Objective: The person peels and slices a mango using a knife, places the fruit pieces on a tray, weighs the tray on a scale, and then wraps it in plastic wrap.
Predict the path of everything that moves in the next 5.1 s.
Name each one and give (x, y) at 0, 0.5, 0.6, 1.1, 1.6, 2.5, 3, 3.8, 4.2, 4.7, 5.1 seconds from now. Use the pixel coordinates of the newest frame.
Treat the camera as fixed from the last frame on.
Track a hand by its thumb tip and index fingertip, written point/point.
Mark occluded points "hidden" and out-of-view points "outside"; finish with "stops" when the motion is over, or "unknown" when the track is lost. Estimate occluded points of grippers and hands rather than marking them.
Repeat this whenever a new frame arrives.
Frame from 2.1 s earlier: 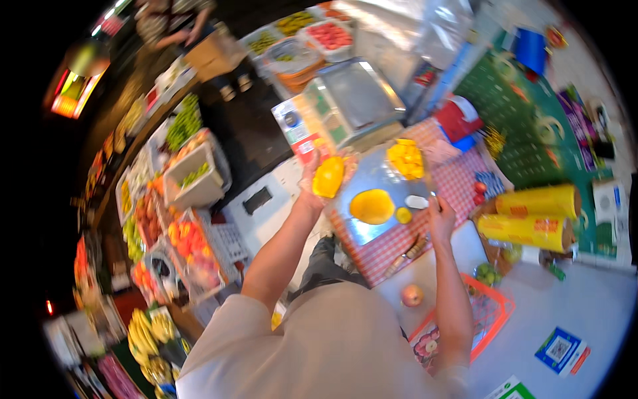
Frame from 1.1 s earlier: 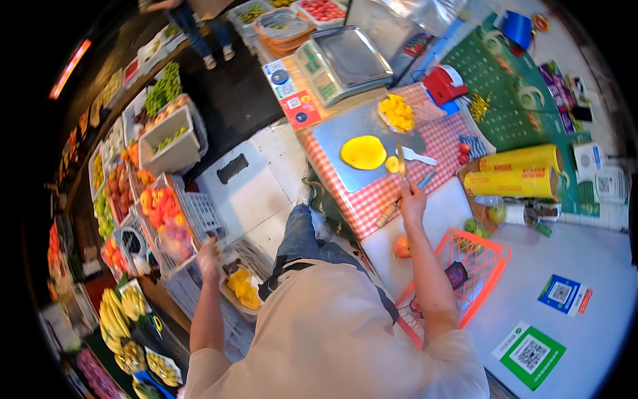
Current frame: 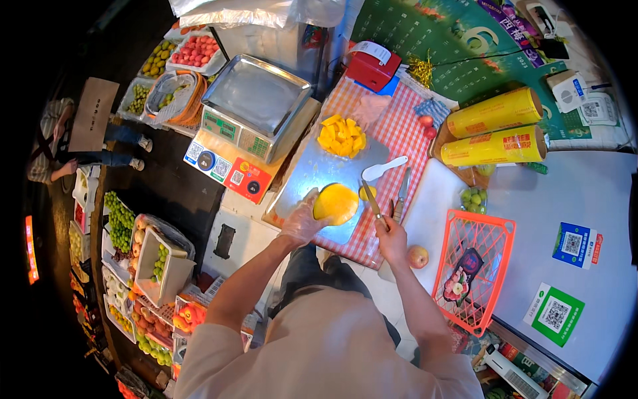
wooden-handled knife: (374, 203) (347, 190) (340, 191) (331, 191) (351, 225) (342, 229) (357, 241) (335, 239) (319, 236) (329, 237) (318, 233)
mango half: (336, 203) (319, 195) (318, 192) (320, 190) (320, 192) hidden hidden hidden hidden hidden hidden
mango wedge: hidden hidden hidden hidden hidden (312, 194) (306, 191) (316, 218) (313, 216) (333, 220) (332, 220)
left hand: (327, 218)/(314, 192) (328, 217)/(298, 194) (329, 213)/(297, 193) (329, 210)/(299, 191) (328, 210)/(299, 191) (323, 214)/(300, 195) (292, 182)/(304, 166) (305, 224)/(310, 204) (301, 225)/(305, 205) (320, 226)/(326, 209) (309, 223)/(316, 210)
right hand: (377, 220)/(378, 220) (351, 211)/(354, 204) (345, 209)/(350, 200) (333, 206)/(340, 204) (352, 242)/(356, 238) (350, 250)/(353, 242) (362, 261)/(366, 252) (336, 250)/(329, 253) (321, 244)/(316, 247) (330, 244)/(321, 253) (319, 242)/(314, 247)

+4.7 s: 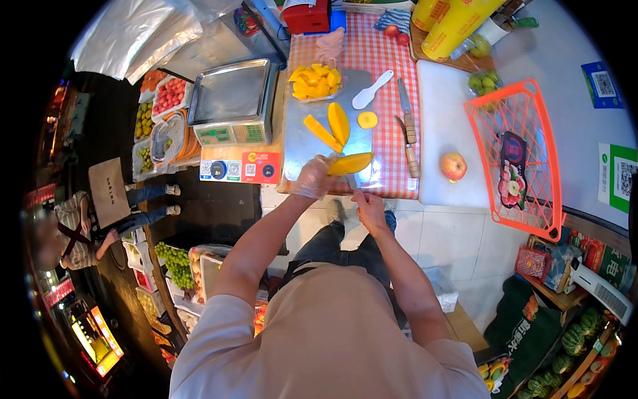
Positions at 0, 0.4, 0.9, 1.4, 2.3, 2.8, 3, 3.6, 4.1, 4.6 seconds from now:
wooden-handled knife: (354, 184) (343, 184) (339, 186) (354, 173) (342, 180) (336, 161) (348, 159) (330, 117) (327, 87) (330, 86)
mango wedge: (349, 164) (348, 164) (353, 163) (288, 163) (324, 185) (329, 187) (317, 188) (296, 129) (299, 101) (302, 104)
left hand: (338, 175)/(337, 156) (327, 176)/(328, 161) (341, 177)/(343, 163) (275, 147)/(296, 151) (297, 171)/(324, 169) (309, 167)/(334, 174) (302, 168)/(326, 173) (290, 111)/(309, 107) (293, 89)/(308, 90) (297, 94)/(311, 90)
right hand: (357, 190)/(354, 203) (347, 192)/(346, 201) (342, 193)/(342, 202) (356, 197)/(356, 195) (372, 180)/(366, 163) (359, 173)/(358, 159) (359, 171)/(366, 168) (332, 125)/(337, 120) (332, 96)/(341, 96) (338, 97)/(347, 98)

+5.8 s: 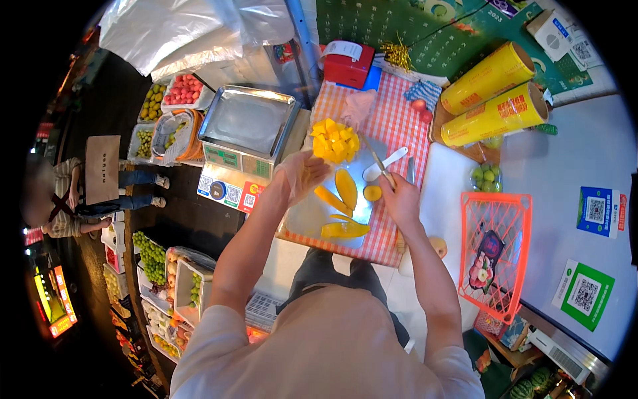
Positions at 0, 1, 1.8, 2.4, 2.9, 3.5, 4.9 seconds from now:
wooden-handled knife: (379, 163) (354, 233) (346, 230) (343, 233) (342, 235) (334, 238) (326, 246)
narrow mango slice: (333, 200) (325, 218) (326, 219) (326, 220) (324, 220) (326, 220) (337, 222)
left hand: (309, 149)/(324, 161) (317, 225)/(313, 213) (318, 230)/(311, 219) (319, 229)/(311, 219) (314, 227)/(309, 216) (313, 229)/(311, 216) (331, 234)/(328, 221)
right hand: (382, 178)/(387, 182) (366, 249)/(372, 241) (352, 244)/(356, 247) (349, 248)/(355, 247) (346, 249)/(347, 255) (339, 249)/(334, 260) (330, 250)/(324, 264)

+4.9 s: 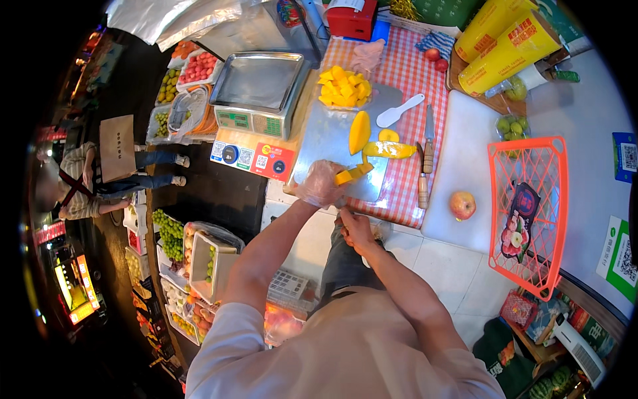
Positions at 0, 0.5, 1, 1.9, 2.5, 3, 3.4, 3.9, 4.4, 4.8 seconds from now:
wooden-handled knife: (339, 202) (333, 196) (348, 158) (356, 102) (362, 106) (361, 109) (349, 119) (360, 114) (356, 109) (391, 186)
narrow mango slice: (350, 175) (292, 159) (297, 145) (321, 99) (326, 99) (332, 101) (325, 97) hidden hidden hidden
left hand: (345, 189)/(341, 175) (288, 144)/(297, 145) (299, 142)/(312, 121) (325, 97)/(339, 92) (326, 100)/(340, 92) (331, 96)/(345, 93) (310, 76)/(338, 81) (308, 84)/(344, 100) (314, 103)/(329, 114) (354, 138)/(344, 135)
right hand: (342, 207)/(337, 223) (342, 208)/(336, 223) (354, 176)/(361, 171) (356, 110)/(370, 117) (358, 112)/(371, 118) (361, 117)/(373, 123) (345, 124)/(358, 128) (356, 118)/(370, 126) (353, 114)/(367, 120) (388, 190)/(398, 190)

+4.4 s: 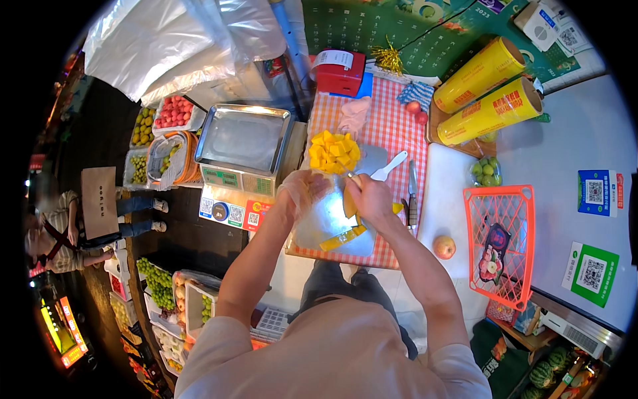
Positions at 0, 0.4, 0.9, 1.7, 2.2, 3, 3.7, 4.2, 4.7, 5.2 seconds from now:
wooden-handled knife: (350, 176) (384, 240) (381, 248) (367, 246) (360, 247) (359, 249) (347, 252) (346, 262) (351, 235) (335, 256)
mango wedge: (349, 200) (353, 195) (353, 182) (347, 240) (348, 241) (357, 239) (350, 239) (355, 239) (317, 237) (330, 253)
left hand: (307, 168)/(321, 176) (346, 199)/(335, 194) (349, 191)/(350, 187) (337, 248)/(327, 229) (338, 247)/(328, 231) (346, 248)/(340, 229) (332, 243)/(328, 236) (353, 240)/(353, 219) (298, 208)/(309, 210) (304, 220)/(325, 219)
right hand: (348, 181)/(359, 185) (383, 246)/(390, 243) (383, 256)/(389, 255) (373, 262)/(378, 265) (362, 258)/(360, 272) (361, 252)/(356, 270) (347, 256)/(347, 274) (342, 255)/(340, 268) (356, 255)/(351, 263) (359, 265)/(364, 247)

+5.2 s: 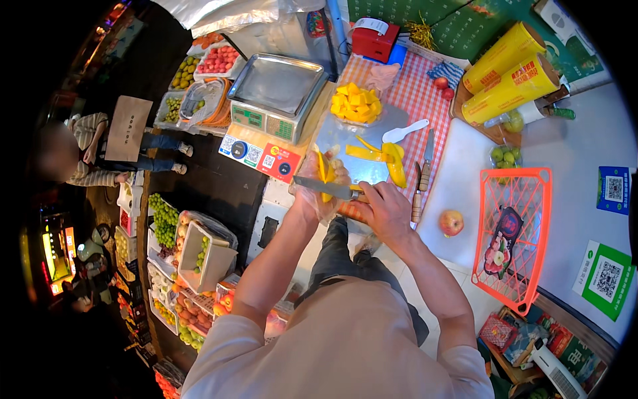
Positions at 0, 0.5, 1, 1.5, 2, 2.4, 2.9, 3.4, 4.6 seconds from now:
wooden-handled knife: (332, 189) (347, 180) (372, 181) (334, 192) (338, 193) (350, 188) (347, 188) (369, 179) (363, 131)
mango wedge: (325, 176) (333, 186) (327, 192) (320, 182) (324, 180) (324, 182) (331, 189) (334, 189) (339, 121)
left hand: (310, 150)/(331, 153) (321, 157)/(344, 164) (324, 169)/(336, 162) (311, 154)/(328, 150) (313, 153)/(333, 149) (318, 156)/(334, 156) (322, 159)/(337, 171) (331, 163)/(348, 169) (335, 101)/(349, 105)
right hand: (355, 206)/(363, 185) (368, 199)/(377, 181) (382, 190)/(384, 207) (352, 212)/(363, 197) (357, 213)/(366, 198) (366, 209)/(375, 194) (367, 206)/(374, 188) (377, 194)/(384, 189) (363, 138)/(370, 141)

